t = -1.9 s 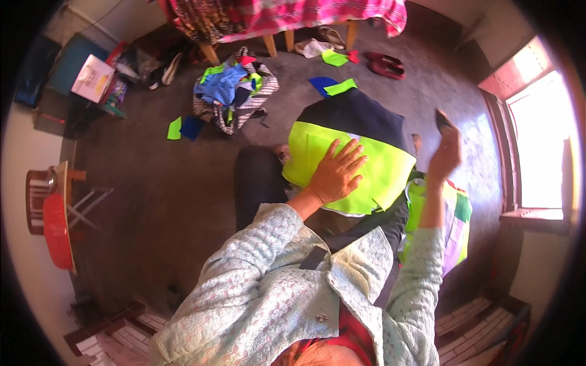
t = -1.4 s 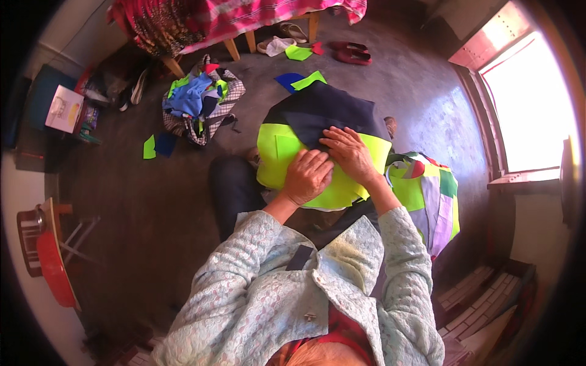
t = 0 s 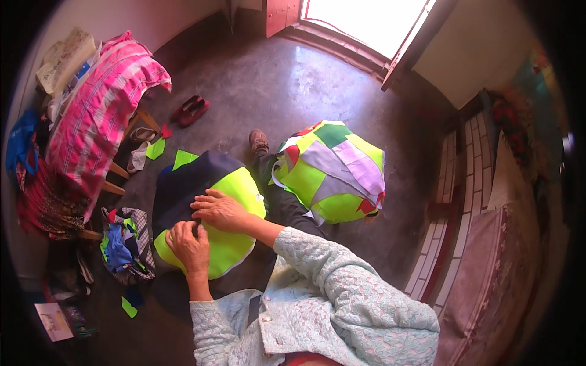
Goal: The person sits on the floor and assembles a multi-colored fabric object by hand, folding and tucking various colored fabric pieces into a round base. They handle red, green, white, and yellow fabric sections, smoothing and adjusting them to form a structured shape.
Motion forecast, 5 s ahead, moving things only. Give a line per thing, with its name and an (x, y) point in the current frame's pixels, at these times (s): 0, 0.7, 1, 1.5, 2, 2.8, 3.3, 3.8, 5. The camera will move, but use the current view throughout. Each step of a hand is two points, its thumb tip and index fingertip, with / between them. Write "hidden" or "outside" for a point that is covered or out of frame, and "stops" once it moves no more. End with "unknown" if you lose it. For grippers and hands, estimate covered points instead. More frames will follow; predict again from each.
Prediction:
dark navy fabric piece: (186, 207) (173, 199) (181, 195) (186, 193) (190, 194) (186, 205) (188, 199) (190, 198) (185, 198)
left hand: (200, 228)/(191, 223) (195, 220)/(179, 209) (196, 220)/(180, 207) (193, 219)/(177, 207) (182, 205)/(165, 193) stops
right hand: (205, 221)/(196, 216) (178, 214)/(170, 200) (197, 195)/(191, 175) (216, 185)/(215, 164) (222, 184)/(219, 163) (177, 195)/(170, 179) (204, 176)/(204, 156) (235, 173)/(239, 154) (237, 214)/(232, 188)

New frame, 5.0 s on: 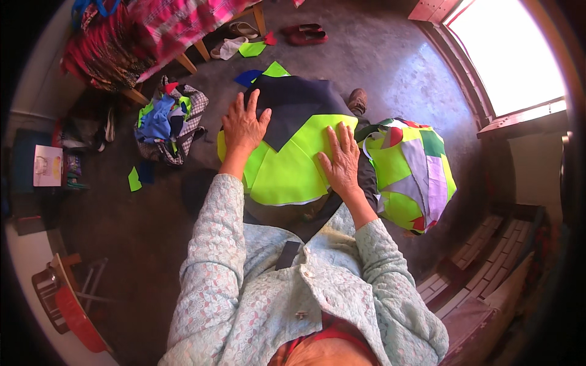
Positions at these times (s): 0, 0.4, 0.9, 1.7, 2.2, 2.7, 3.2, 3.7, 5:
left hand: (268, 111)/(255, 90) (271, 119)/(255, 95) (298, 156)/(286, 128) (263, 149)/(249, 129) (233, 146)/(220, 134) (290, 150)/(281, 126) (285, 149)/(277, 125) stops
right hand: (318, 155)/(330, 128) (318, 153)/(329, 127) (319, 151)/(330, 126) (290, 158)/(292, 132) (288, 157)/(290, 131) (287, 158)/(289, 133) (305, 170)/(307, 145) (333, 175)/(340, 153) (458, 196)/(457, 191)

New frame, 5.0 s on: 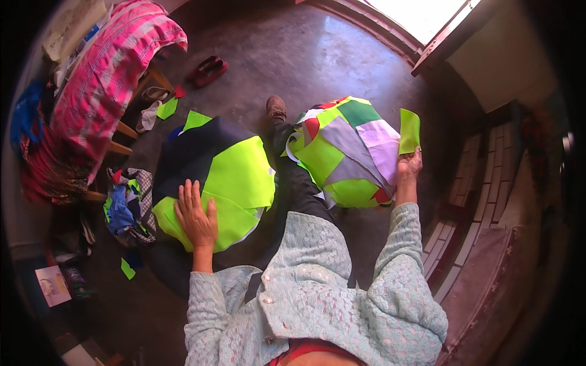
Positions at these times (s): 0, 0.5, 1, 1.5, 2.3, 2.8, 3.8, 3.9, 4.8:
neon yellow-green fabric piece: (409, 131) (339, 124) (220, 200) (226, 202) (233, 203) (237, 209) stops
left hand: (210, 200)/(196, 182) (218, 195)/(201, 178) (208, 193)/(200, 180) (217, 196)/(203, 184) (215, 199)/(208, 203) (211, 203)/(205, 185) (212, 208)/(209, 193) stops
right hand: (417, 145)/(413, 141) (358, 133)/(352, 122) (252, 230)/(230, 215) (271, 219)/(255, 211) (273, 195)/(278, 196) (275, 189)/(280, 166) (367, 149)/(379, 134) (368, 150)/(379, 135) (403, 148)/(396, 133)

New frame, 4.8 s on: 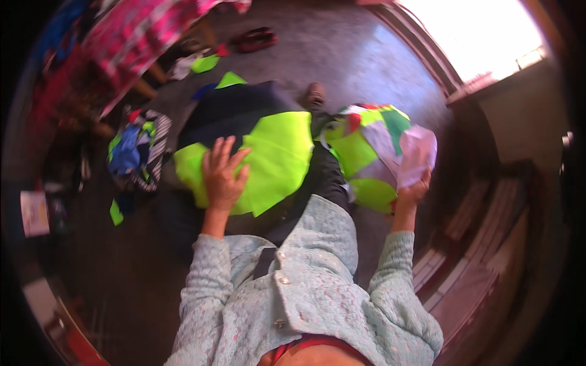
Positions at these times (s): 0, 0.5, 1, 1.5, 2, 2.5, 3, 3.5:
pale pink fabric piece: (417, 156) (332, 72) (234, 143) (223, 149) (226, 150) (224, 150) stops
left hand: (244, 167)/(245, 150) (249, 162)/(242, 142) (215, 158)/(188, 146) (193, 169)/(173, 154) (228, 153)/(219, 137) (222, 154)/(208, 136) unknown
right hand: (428, 167)/(425, 151) (321, 113)/(329, 94) (241, 180)/(233, 153) (251, 187)/(244, 159) (248, 191)/(239, 163) (248, 195)/(239, 170) (362, 159)/(371, 144) (397, 158)/(402, 148)

